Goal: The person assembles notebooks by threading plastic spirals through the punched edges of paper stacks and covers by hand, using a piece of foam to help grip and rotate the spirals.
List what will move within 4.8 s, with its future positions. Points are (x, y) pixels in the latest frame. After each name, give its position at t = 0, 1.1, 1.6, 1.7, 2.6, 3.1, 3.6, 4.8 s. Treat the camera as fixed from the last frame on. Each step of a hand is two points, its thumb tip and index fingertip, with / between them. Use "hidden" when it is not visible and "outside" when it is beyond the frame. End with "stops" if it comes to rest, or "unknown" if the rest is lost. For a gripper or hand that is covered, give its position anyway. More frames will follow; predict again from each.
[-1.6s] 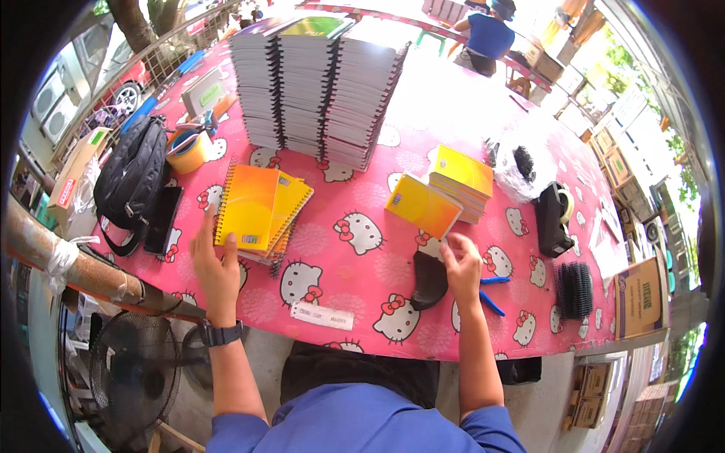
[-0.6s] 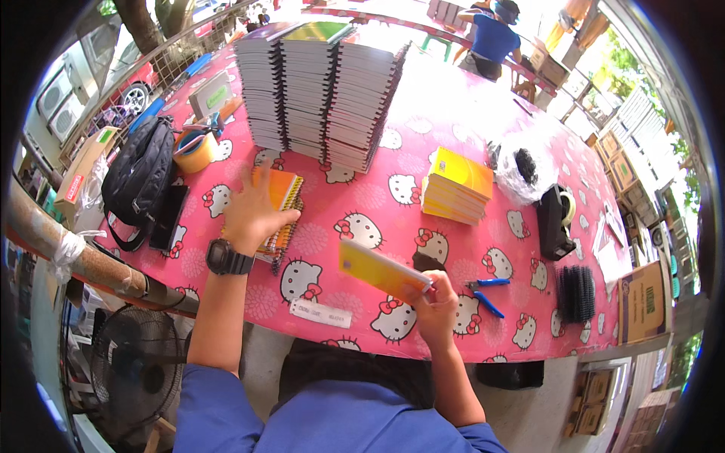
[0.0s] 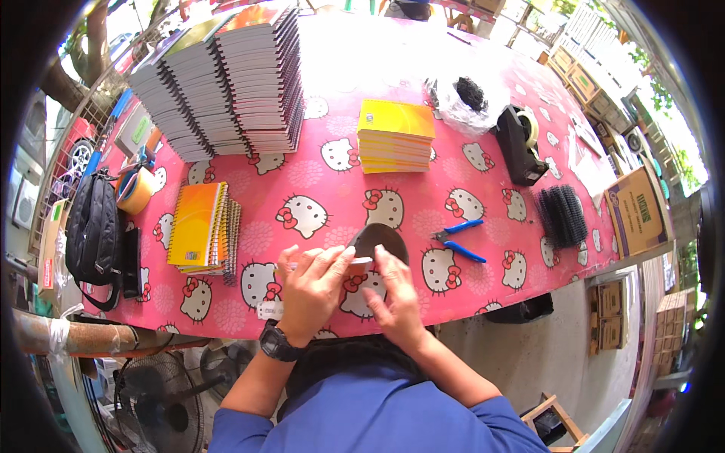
yellow-orange notebook: (334, 263) (314, 273) (334, 272) (336, 272) (336, 273) (337, 277) (341, 277) (327, 259)
black plastic spiral: hidden (539, 212) (503, 209) (503, 210) (378, 295) (397, 277) (403, 285) hidden
left hand: (339, 271)/(351, 248) (367, 276)/(361, 248) (360, 283)/(383, 270) (360, 283)/(383, 269) (348, 282)/(349, 261) (351, 287)/(349, 270) (358, 286)/(355, 270) (389, 265)/(383, 265)
right hand: (365, 292)/(381, 249) (525, 211)/(532, 209) (500, 194)/(501, 191) (499, 194)/(501, 192) (362, 304)/(379, 255) (397, 283)/(378, 257) (393, 296)/(383, 274) (401, 268)/(392, 257)

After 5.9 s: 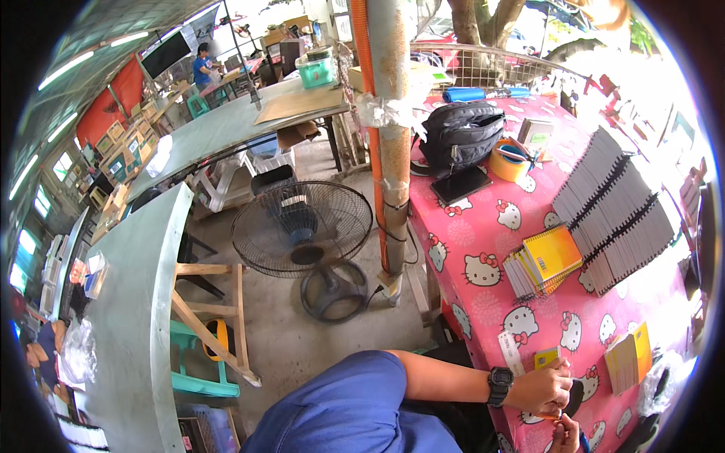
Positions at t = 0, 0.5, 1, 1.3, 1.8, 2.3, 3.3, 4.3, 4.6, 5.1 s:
yellow-orange notebook: (548, 368) (551, 362) (551, 376) (549, 373) (550, 373) (549, 376) (541, 385) (536, 379) (537, 383) (542, 384)
dark gray foam piece: (574, 396) (574, 396) (574, 396) (574, 396) (574, 396) (574, 396) (548, 424) (564, 393) (569, 385) (557, 379)
black plastic spiral: hidden hidden (547, 420) (549, 421) (548, 424) (535, 430) (529, 440) (534, 418) (541, 414) (540, 401)
left hand: (558, 413)/(555, 407) (549, 409)/(554, 404) (547, 405)/(555, 401) (540, 415)/(557, 398) (543, 414)/(563, 397) (536, 422)/(550, 413) (533, 399)/(542, 386) (532, 376)/(547, 352) (536, 376)/(544, 356) (537, 378)/(545, 359)
right hand: (559, 421)/(565, 415) (553, 417)/(556, 410) (547, 421)/(559, 408) (548, 421)/(559, 408) (546, 422)/(560, 407) (546, 424)/(560, 402) (555, 432)/(554, 417) (567, 404)/(564, 393) (575, 393)/(568, 382) (557, 397)/(560, 381)

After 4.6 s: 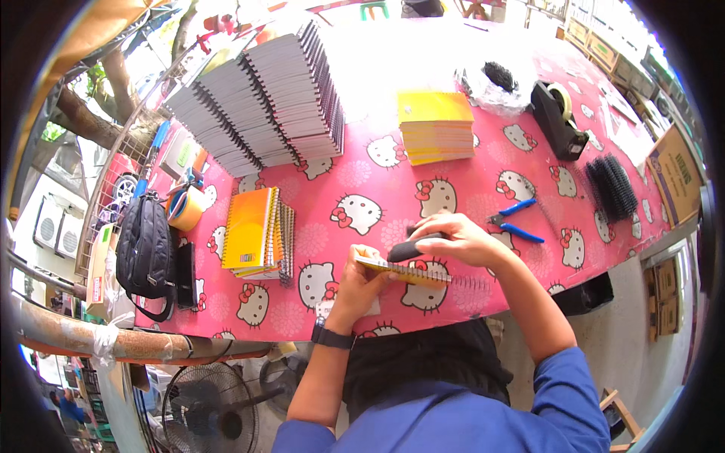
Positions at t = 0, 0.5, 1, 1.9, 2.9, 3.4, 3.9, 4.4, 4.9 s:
yellow-orange notebook: (402, 273) (403, 271) (413, 269) (372, 287) (278, 246) (259, 225) (255, 230) (243, 230) (243, 230)
dark gray foam piece: (412, 248) (403, 253) (414, 238) (437, 216) stops
black plastic spiral: (442, 279) (424, 275) (423, 265) (391, 284) (310, 234) (280, 223) (278, 228) (262, 228) (262, 228)
left hand: (393, 272)/(374, 256) (395, 272)/(376, 259) (395, 268)/(388, 254) (388, 285)/(373, 279) (269, 265)/(248, 243) (225, 249)/(237, 233) (211, 263)/(230, 243) (193, 294)/(190, 277) (377, 152)/(371, 143)
right hand: (424, 248)/(411, 245) (424, 262)/(410, 246) (433, 245)/(419, 230) (370, 297)/(378, 274) (288, 180)/(292, 186) (273, 176)/(274, 190) (277, 184)/(275, 199) (355, 209)/(352, 183) (488, 140)/(484, 134)

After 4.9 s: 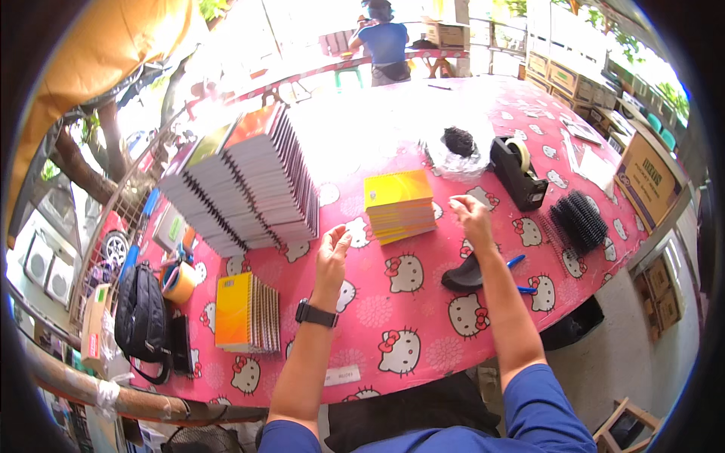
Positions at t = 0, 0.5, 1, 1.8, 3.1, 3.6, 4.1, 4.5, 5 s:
yellow-orange notebook: (398, 188) (398, 188) (408, 207) (417, 275) (379, 332) (384, 332) (383, 333) (391, 331) (375, 332)
stack of unbound yellow notebooks: (400, 208) (400, 208) (403, 219) (408, 238) stops
dark gray foam piece: (464, 275) (464, 275) (464, 275) (463, 279) (487, 257) (487, 257) (487, 257) (487, 257) (500, 241)
black plastic spiral: (552, 240) (552, 240) hidden hidden (463, 316) (449, 329) (440, 328) (438, 329) hidden
left hand: (350, 236)/(345, 226) (392, 178)/(389, 164) (414, 208)/(395, 195) (416, 276)/(413, 234) (409, 336)/(419, 323) (418, 336)/(418, 329) (416, 339)/(414, 334) (423, 335)/(421, 324) (448, 334)/(437, 325)
right hand: (452, 208)/(449, 203) (489, 228)/(487, 219) (443, 197)/(445, 194) (462, 296)/(464, 255) (465, 308)/(451, 295) (436, 331)/(432, 323) (432, 332)/(429, 327) (438, 334)/(429, 316) (509, 232)/(527, 215)

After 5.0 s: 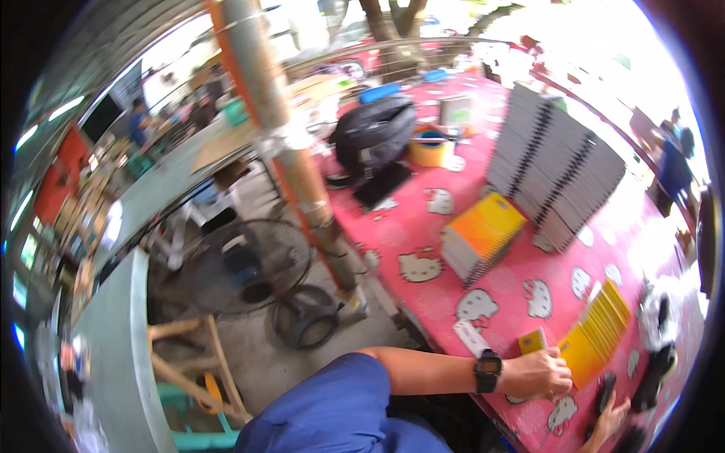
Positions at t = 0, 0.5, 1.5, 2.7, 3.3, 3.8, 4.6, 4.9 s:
yellow-orange notebook: (536, 351) (543, 345) (551, 364) (522, 387) (524, 388) (531, 369) (510, 355) (507, 348)
dark gray foam piece: (605, 394) (607, 378) (556, 395) (548, 376) (578, 371) (594, 405) stops
black plastic spiral: hidden hidden (548, 389) (530, 396) (532, 390) (544, 380) (528, 369) (522, 354)
left hand: (553, 405)/(557, 392) (559, 400)/(566, 383) (537, 385)/(539, 376) (520, 378)/(527, 362) (520, 375)/(524, 363) (527, 376)/(526, 362) (513, 364)/(512, 351) (506, 354)/(508, 339)
right hand: (614, 396)/(627, 401) (599, 374)/(615, 377) (521, 379)/(529, 360) (551, 384)/(541, 375) (567, 383)/(578, 371) (532, 379)/(553, 364) (511, 362)/(529, 355) (503, 363)/(530, 340)

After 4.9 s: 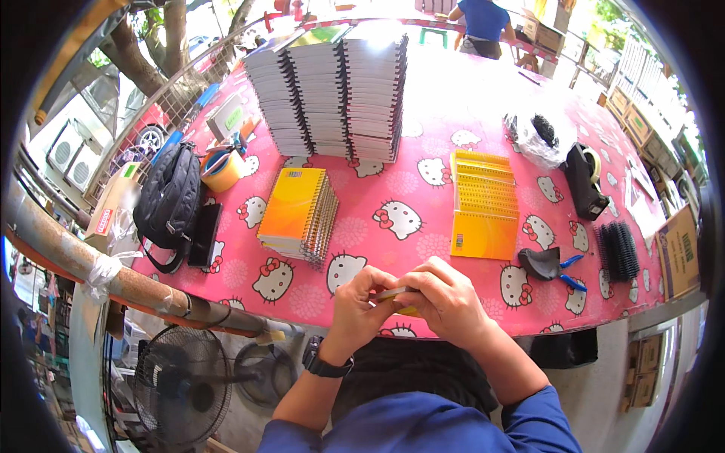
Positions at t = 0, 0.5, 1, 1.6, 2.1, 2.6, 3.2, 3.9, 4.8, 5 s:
yellow-orange notebook: (394, 293) (288, 206) stops
yellow-orange notebook: (484, 237) (479, 234) (497, 218) (423, 268) (439, 269) (444, 280) (434, 280) (432, 284) (434, 291) (431, 291)
dark gray foam piece: (540, 263) (540, 263) (540, 263) (540, 263) (540, 263) (540, 263) (540, 263) (540, 263) (489, 300) (498, 306)
black plastic spiral: (410, 290) (312, 207) (268, 201) stops
black plastic spiral: hidden hidden hidden hidden hidden (609, 249) (492, 288) (483, 296) (487, 320) (480, 316)
left hand: (400, 297)/(389, 283) (277, 223)/(255, 215) (401, 245)/(383, 221) (413, 273)/(395, 244) (423, 268)/(443, 253) (439, 289)/(455, 278) (446, 292)/(456, 281) (457, 301)/(462, 284) (451, 309)/(441, 294) (451, 308)/(441, 295)
right hand: (396, 312)/(402, 275) (495, 234)/(499, 215) (516, 217)/(526, 215) (455, 254)/(459, 247) (553, 226)/(551, 223) (604, 242)/(607, 237) (481, 292)/(481, 282) (474, 297)/(472, 273) (510, 307)/(480, 295) (506, 313)/(481, 293)

